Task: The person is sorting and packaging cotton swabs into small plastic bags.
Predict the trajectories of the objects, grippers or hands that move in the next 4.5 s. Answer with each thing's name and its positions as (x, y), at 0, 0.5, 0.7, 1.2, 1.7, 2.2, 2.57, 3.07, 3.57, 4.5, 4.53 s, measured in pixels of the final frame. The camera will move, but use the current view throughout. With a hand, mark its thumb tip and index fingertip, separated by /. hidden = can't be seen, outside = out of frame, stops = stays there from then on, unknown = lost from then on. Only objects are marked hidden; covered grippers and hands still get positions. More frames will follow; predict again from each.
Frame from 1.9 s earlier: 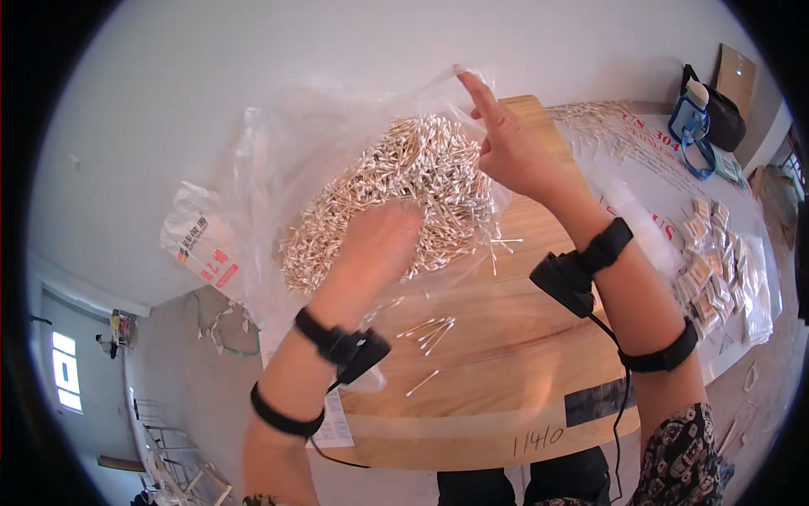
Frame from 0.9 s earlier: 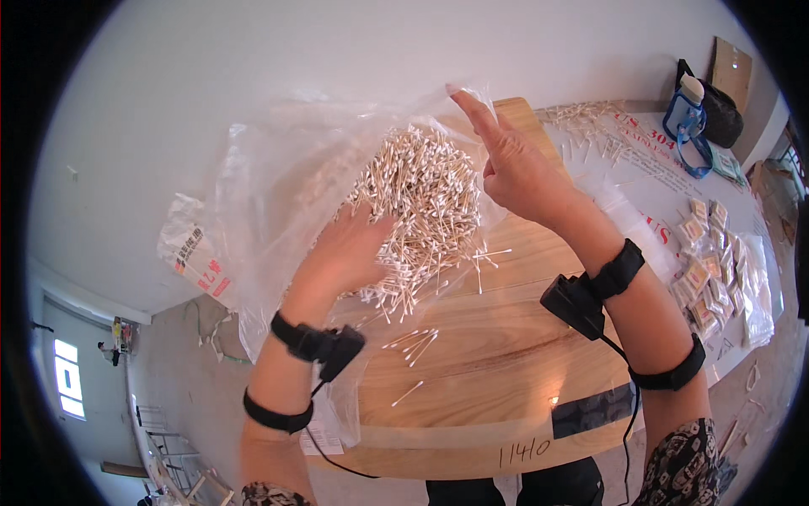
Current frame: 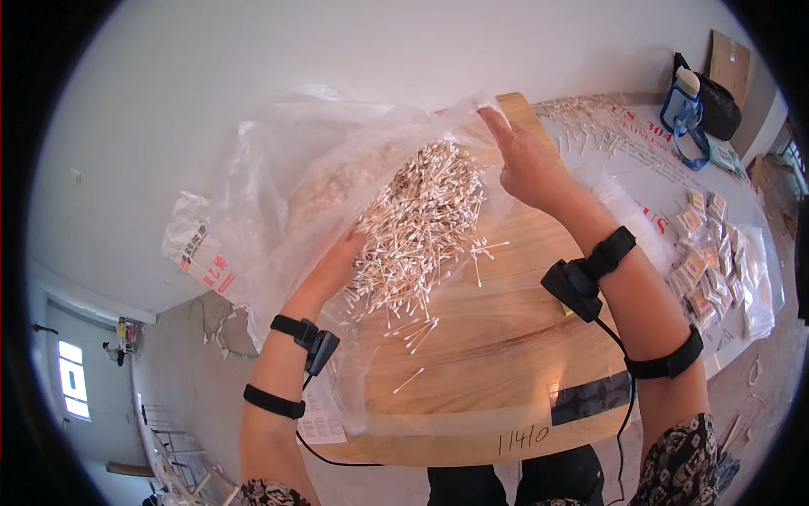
large clear plastic bag: (329, 202) (336, 204) (343, 203) (341, 207) (337, 197) (337, 195) (335, 209) (330, 223) (368, 219) stops
pile of cotton swabs: (407, 225) (401, 215) (413, 216) (409, 238) (391, 230) (387, 232) (383, 245) stops
left hand: (354, 257)/(361, 243) (449, 206)/(439, 173) (435, 207)/(439, 178) (353, 262)/(372, 232) (326, 237)/(339, 180) (302, 244)/(313, 213) (274, 332)/(276, 319) (374, 387)/(373, 360) (408, 371)/(397, 348) (464, 381)/(432, 353) (464, 383)/(431, 354)
right hand: (513, 163)/(482, 107) (503, 176)/(465, 116) (517, 171)/(483, 114) (534, 182)/(500, 134) (478, 155)/(462, 100) (475, 166)/(473, 139) (444, 172)/(407, 157) (477, 221)/(479, 207) (460, 354)/(457, 337) (508, 410)/(508, 383) (511, 399)/(512, 371)

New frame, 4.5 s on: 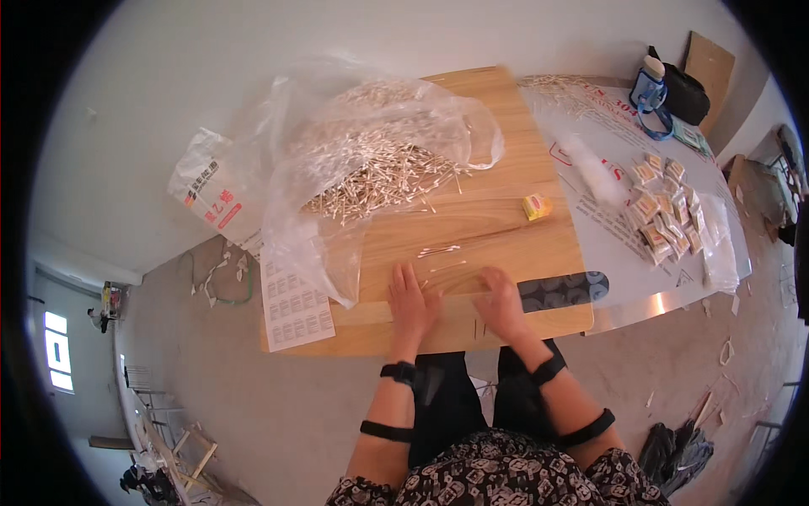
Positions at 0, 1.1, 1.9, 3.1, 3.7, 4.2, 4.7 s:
single cotton swab: hidden hidden (584, 254) (612, 305) (564, 183) stops
left hand: (438, 290)/(410, 260) (407, 265)/(390, 239) (426, 262)/(411, 241) (419, 256)/(410, 241) (421, 263)/(413, 247) stops
right hand: (480, 301)/(480, 274) (480, 252)/(482, 229) (581, 250)/(585, 251) (617, 285)/(618, 284) (589, 205)/(606, 172) (557, 175)/(561, 155) (590, 173)/(604, 161)

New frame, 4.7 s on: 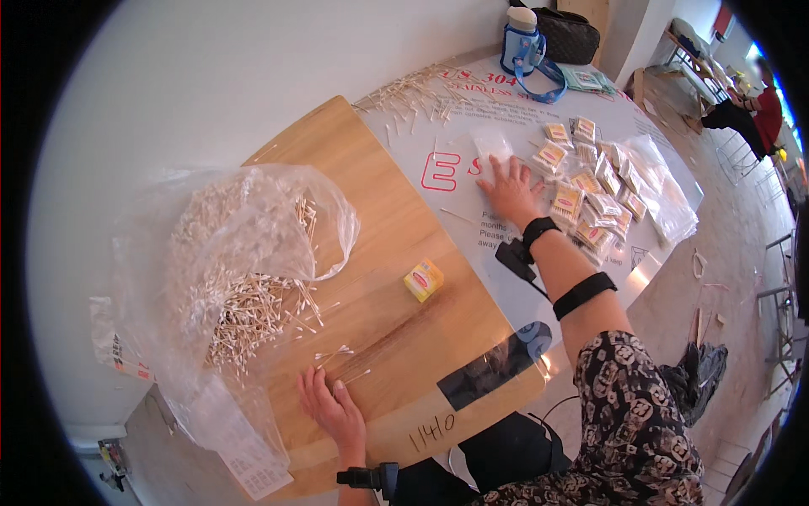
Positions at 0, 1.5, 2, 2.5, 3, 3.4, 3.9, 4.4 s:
stack of small clear bags: (502, 164) (508, 177) (500, 170) (511, 179) stops
small clear plastic bag: hidden hidden hidden (534, 196) (594, 220) (624, 353) (560, 429) (564, 411)
left hand: (337, 383)/(321, 371) (332, 377)/(316, 366) (333, 379)/(316, 368) (333, 379)/(316, 367) (330, 372)/(314, 361) (337, 364)/(319, 351) (528, 433)/(531, 426) (544, 409)/(540, 416)
right hand: (486, 179)/(498, 156) (569, 216)/(559, 206) (518, 207)/(520, 201) (540, 197)/(544, 198) (610, 214)/(610, 224) (631, 330)/(620, 331) (561, 431)/(557, 431) (579, 397)/(583, 403)

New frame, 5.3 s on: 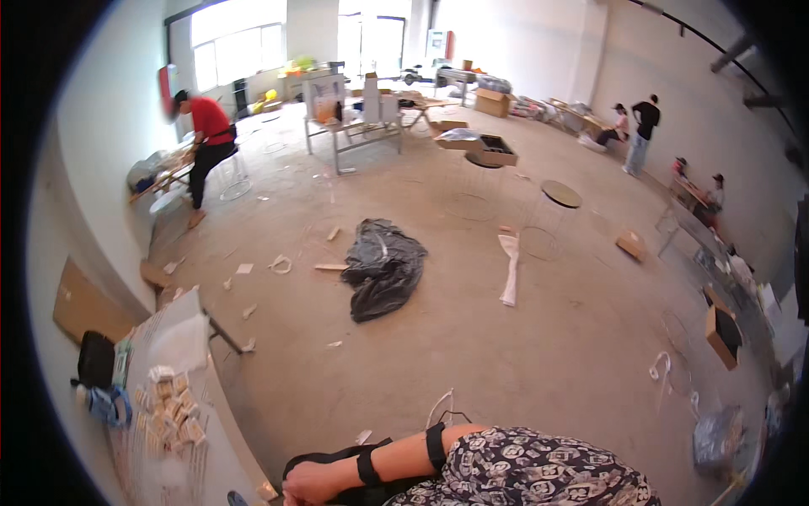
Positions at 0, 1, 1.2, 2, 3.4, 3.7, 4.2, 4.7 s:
small clear plastic bag: hidden outside outside outside (235, 504) (213, 476) (219, 474) (223, 481)
left hand: (300, 493)/(295, 489) outside outside outside outside (228, 495)/(227, 495) stops
right hand: (301, 497)/(301, 494) outside outside outside (270, 501)/(281, 498) (245, 481)/(251, 480) (251, 485)/(257, 488) (257, 497)/(261, 498)

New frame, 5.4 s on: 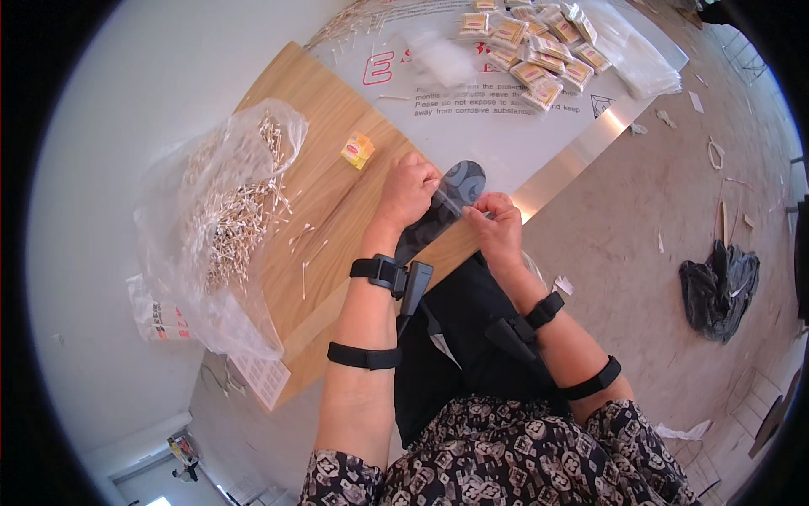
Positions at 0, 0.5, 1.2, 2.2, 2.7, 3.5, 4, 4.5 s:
pile of cotton swabs: (240, 219) (240, 219) (240, 219) (240, 219) (240, 219) (258, 263) (244, 295) (250, 288)
left hand: (436, 180)/(433, 180) (425, 192)/(417, 187) (346, 329)/(328, 319) (251, 253)/(224, 246) (275, 189)/(257, 179) (324, 262)/(319, 256) (387, 300)/(388, 311) (361, 306)/(360, 310)
right hand: (465, 210)/(473, 214) (460, 214)/(474, 218) outside (373, 263)/(357, 234) (372, 278)/(360, 242) (392, 220)/(379, 196) unknown

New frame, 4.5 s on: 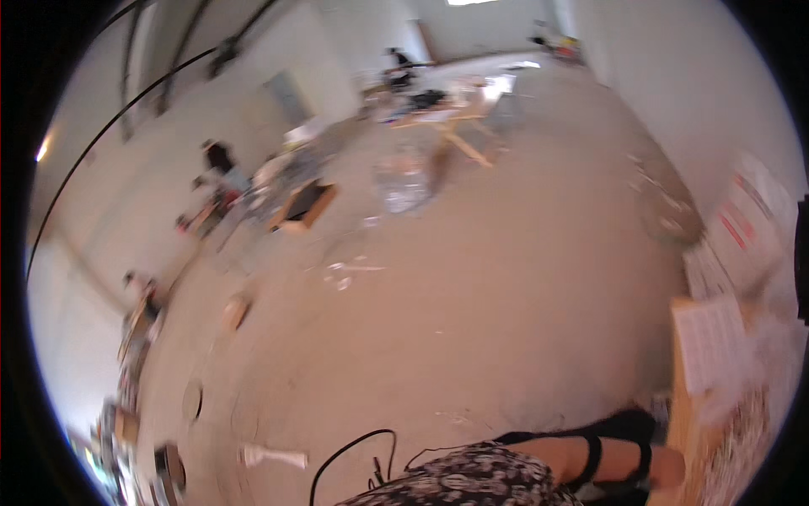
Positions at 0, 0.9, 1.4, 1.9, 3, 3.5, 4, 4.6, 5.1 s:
large clear plastic bag: (758, 379) (758, 379) (767, 343) (762, 347) (769, 351) (767, 350) (763, 351) (772, 355) (774, 342)
pile of cotton swabs: (740, 443) (733, 425) (725, 430) (710, 439) (724, 432) (712, 425) (713, 427) (723, 428) (723, 428)
left hand: (661, 486)/(660, 480) (739, 434)/(748, 398) (767, 382)/(780, 362) unknown
right hand: (677, 498)/(695, 490) outside unknown

